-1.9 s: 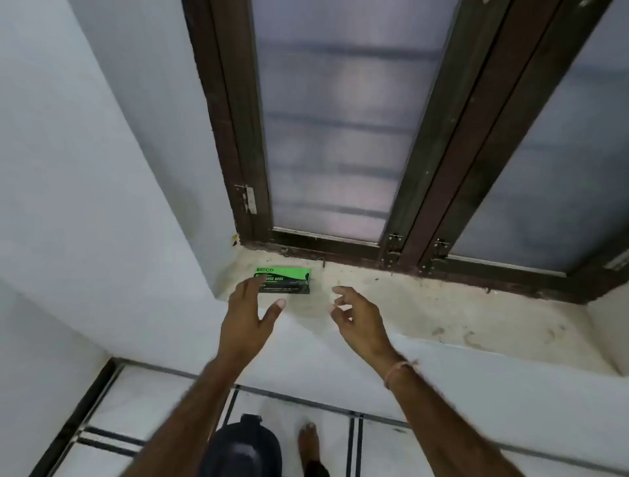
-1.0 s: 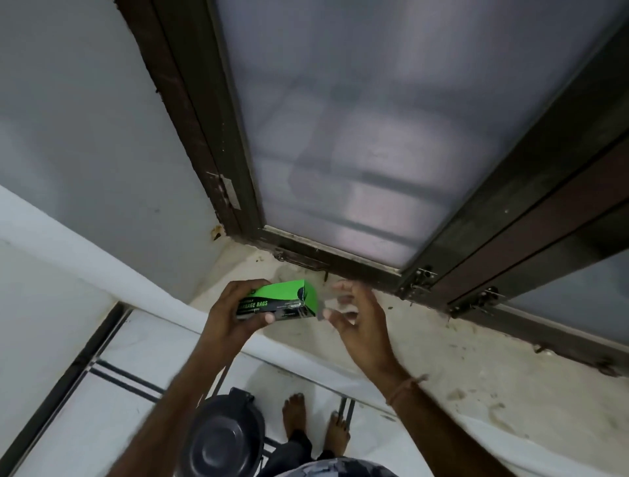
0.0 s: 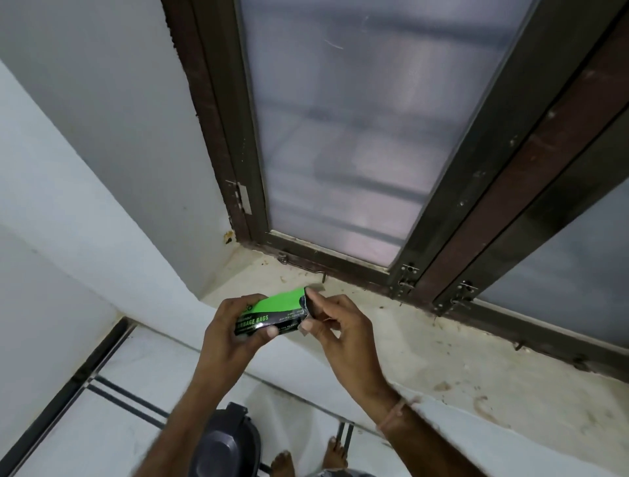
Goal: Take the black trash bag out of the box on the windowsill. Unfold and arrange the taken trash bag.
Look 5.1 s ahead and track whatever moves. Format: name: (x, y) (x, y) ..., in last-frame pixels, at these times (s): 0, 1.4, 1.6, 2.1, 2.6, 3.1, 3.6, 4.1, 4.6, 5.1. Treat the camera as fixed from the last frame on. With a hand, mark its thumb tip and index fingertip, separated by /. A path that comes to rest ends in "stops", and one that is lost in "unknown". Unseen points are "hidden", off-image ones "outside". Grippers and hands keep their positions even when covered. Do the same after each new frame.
green and black garbage bag box: (269, 313) (260, 306) (258, 309) (259, 293) (282, 286) (274, 283) stops
roll of black trash bags: hidden hidden hidden (315, 299) (346, 299) (332, 303) (285, 333) (275, 357) (274, 368) (269, 371)
single black trash bag: hidden hidden hidden hidden hidden hidden (323, 324) (317, 349) (316, 357) (313, 358)
left hand: (275, 330)/(267, 299) (255, 325)/(262, 293) (256, 327)/(265, 299) (259, 310)/(264, 282) (280, 293)/(283, 269) (307, 297)/(306, 291) (292, 307)/(313, 307) (282, 313)/(305, 320) (279, 324)/(304, 325) (269, 329)/(302, 331)
right hand: (305, 321)/(309, 287) (305, 307)/(300, 307) (300, 307)/(301, 310) (343, 294)/(336, 286) (352, 296)/(353, 284) (337, 300)/(336, 289) (339, 296)/(330, 298) (324, 312)/(317, 325) (315, 319)/(303, 323) (319, 327)/(317, 344)

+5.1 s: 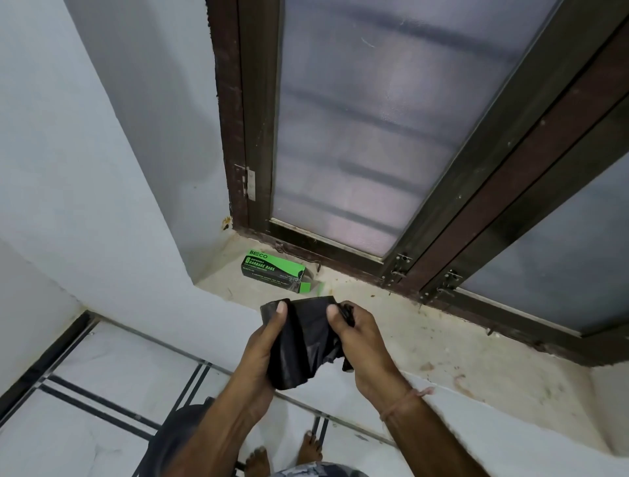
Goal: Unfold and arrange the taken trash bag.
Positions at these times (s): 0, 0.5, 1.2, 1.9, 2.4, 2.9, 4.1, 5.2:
green and black garbage bag box: (273, 271) (273, 271) (273, 271) (273, 271) (273, 271) (273, 271) (268, 264) (282, 292)
roll of black trash bags: (283, 345) (285, 345) (286, 348) (277, 341) (279, 334) (275, 320) (333, 280) (324, 291)
single black trash bag: (323, 333) (326, 331) (326, 340) (328, 336) (336, 329) (334, 332) (361, 309) (350, 310)
left hand: (285, 304)/(312, 309) (285, 303)/(311, 309) (291, 302)/(309, 311) (274, 292)/(291, 316) (285, 293)/(290, 311) (274, 292)/(282, 294) (276, 279)/(265, 252) (293, 312)/(284, 281)
right hand: (327, 306)/(324, 322) (331, 306)/(323, 313) (308, 313)/(307, 331) (334, 297)/(325, 311) (336, 296)/(334, 306) (315, 303)/(308, 315) (342, 285)/(341, 272) (324, 290)/(320, 280)

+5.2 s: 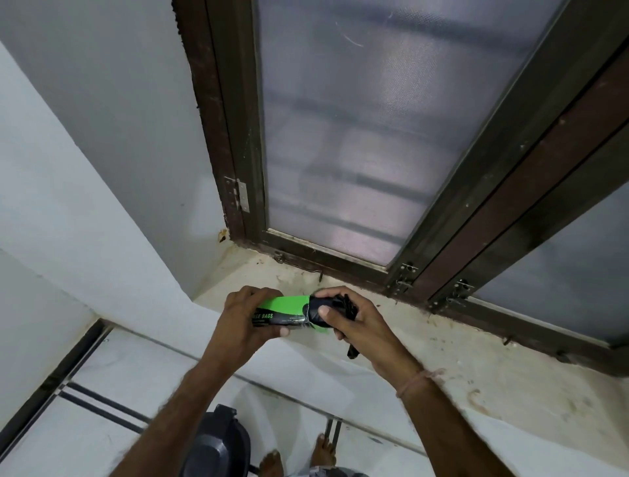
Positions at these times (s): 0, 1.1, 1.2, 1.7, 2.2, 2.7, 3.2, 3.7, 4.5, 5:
green and black garbage bag box: (278, 311) (289, 321) (288, 320) (280, 317) (283, 319) (285, 317) (275, 294) (265, 293) stops
single black trash bag: (350, 329) (343, 316) (342, 319) (359, 346) (348, 323) (343, 322) (322, 312) (317, 343) (235, 419) outside
left hand: (290, 333)/(281, 297) (302, 340)/(293, 306) (302, 339)/(291, 305) (295, 335)/(285, 303) (295, 342)/(286, 305) (296, 337)/(289, 303) (274, 311)/(275, 279) (311, 312)/(308, 326) (209, 382)/(209, 401) outside
right hand: (322, 309)/(318, 297) (321, 320)/(324, 297) (321, 320)/(322, 301) (352, 301)/(338, 309) (322, 319)/(320, 304) (321, 315)/(318, 305) (304, 310)/(300, 294) (323, 301)/(295, 316) (233, 390)/(239, 393) outside

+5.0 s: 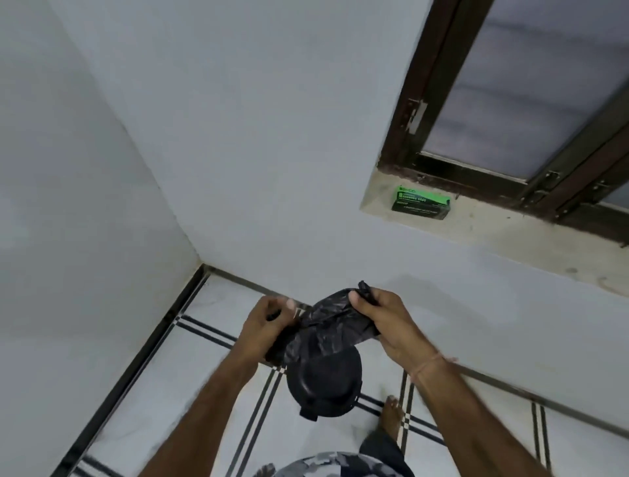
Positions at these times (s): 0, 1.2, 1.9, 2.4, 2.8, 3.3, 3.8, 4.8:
single black trash bag: (322, 327) (291, 426) (257, 416) (288, 422) (286, 443) (271, 412) (276, 409) (280, 408)
left hand: (296, 299)/(294, 303) (276, 381)/(288, 399) (244, 354)/(271, 363) (232, 382)/(247, 410) (276, 384)/(297, 407) (284, 385)/(288, 391) (230, 358)/(266, 369) (226, 366)/(244, 376)
right hand: (348, 295)/(344, 301) (324, 368)/(314, 372) (292, 368)/(281, 378) (374, 376)/(347, 383) (343, 360)/(320, 374) (284, 378)/(282, 394) (347, 372)/(325, 372) (341, 384)/(326, 378)

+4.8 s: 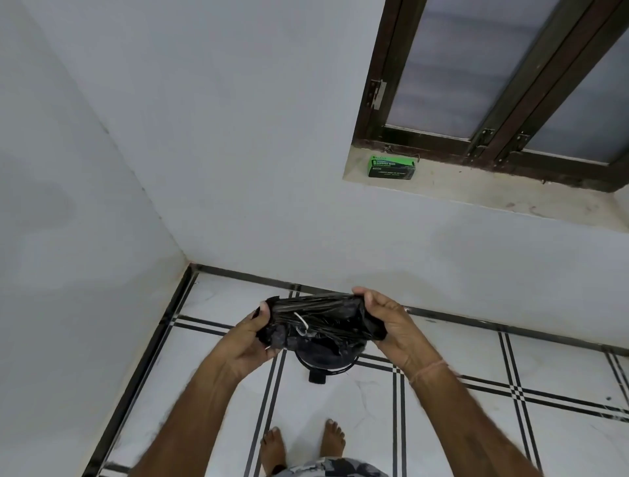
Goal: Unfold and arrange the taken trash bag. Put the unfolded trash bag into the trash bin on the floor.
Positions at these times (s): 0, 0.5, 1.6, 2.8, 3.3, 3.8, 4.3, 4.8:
single black trash bag: (319, 322) (339, 316) (348, 322) (320, 211) (305, 238) (296, 259) (288, 259) (273, 318)
left hand: (270, 301)/(285, 308) (282, 308)/(294, 313) (300, 318)/(312, 321) (272, 204)/(293, 217) (238, 209)/(268, 218) (225, 211)/(252, 220) (232, 223)/(256, 229) (237, 292)/(249, 303)
right hand: (363, 294)/(351, 292) (383, 293)/(376, 284) (397, 293)/(388, 288) (359, 196)/(348, 194) (350, 203)/(337, 213) (347, 225)/(330, 241) (326, 234)/(312, 252) (304, 299)/(290, 314)

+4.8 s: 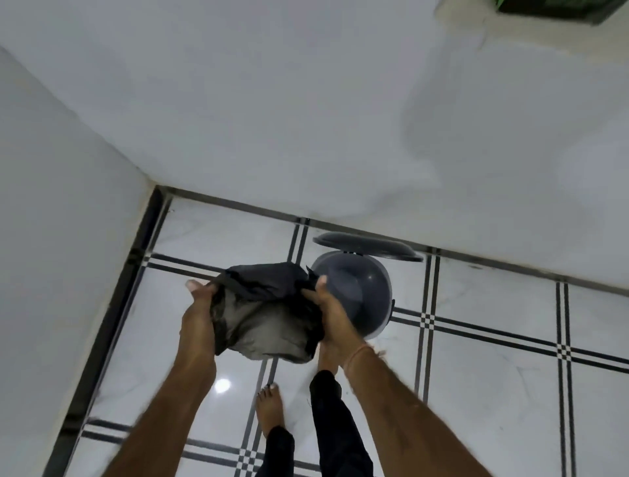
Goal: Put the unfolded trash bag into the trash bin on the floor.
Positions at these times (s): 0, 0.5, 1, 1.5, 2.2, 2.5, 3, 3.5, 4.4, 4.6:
single black trash bag: (266, 311) (348, 301) (346, 298) (349, 298) (348, 277) (349, 282) (347, 287) (348, 281) (349, 289) (349, 291)
left hand: (193, 278)/(225, 285) (318, 281)/(321, 276) (320, 292)/(308, 278) (332, 275)/(327, 280) (326, 244)/(320, 257) (317, 252)/(313, 267) (309, 266)/(309, 274) (298, 271)/(298, 280) (298, 288)/(306, 294) (302, 295)/(307, 303)
right hand: (320, 276)/(297, 292) (383, 292)/(385, 285) (384, 289)/(389, 278) (383, 287)/(388, 276) (382, 262)/(382, 265) (393, 269)/(383, 283) (392, 294)/(393, 297) (395, 309)/(392, 315) (395, 319)/(389, 320) (394, 319)/(383, 320)

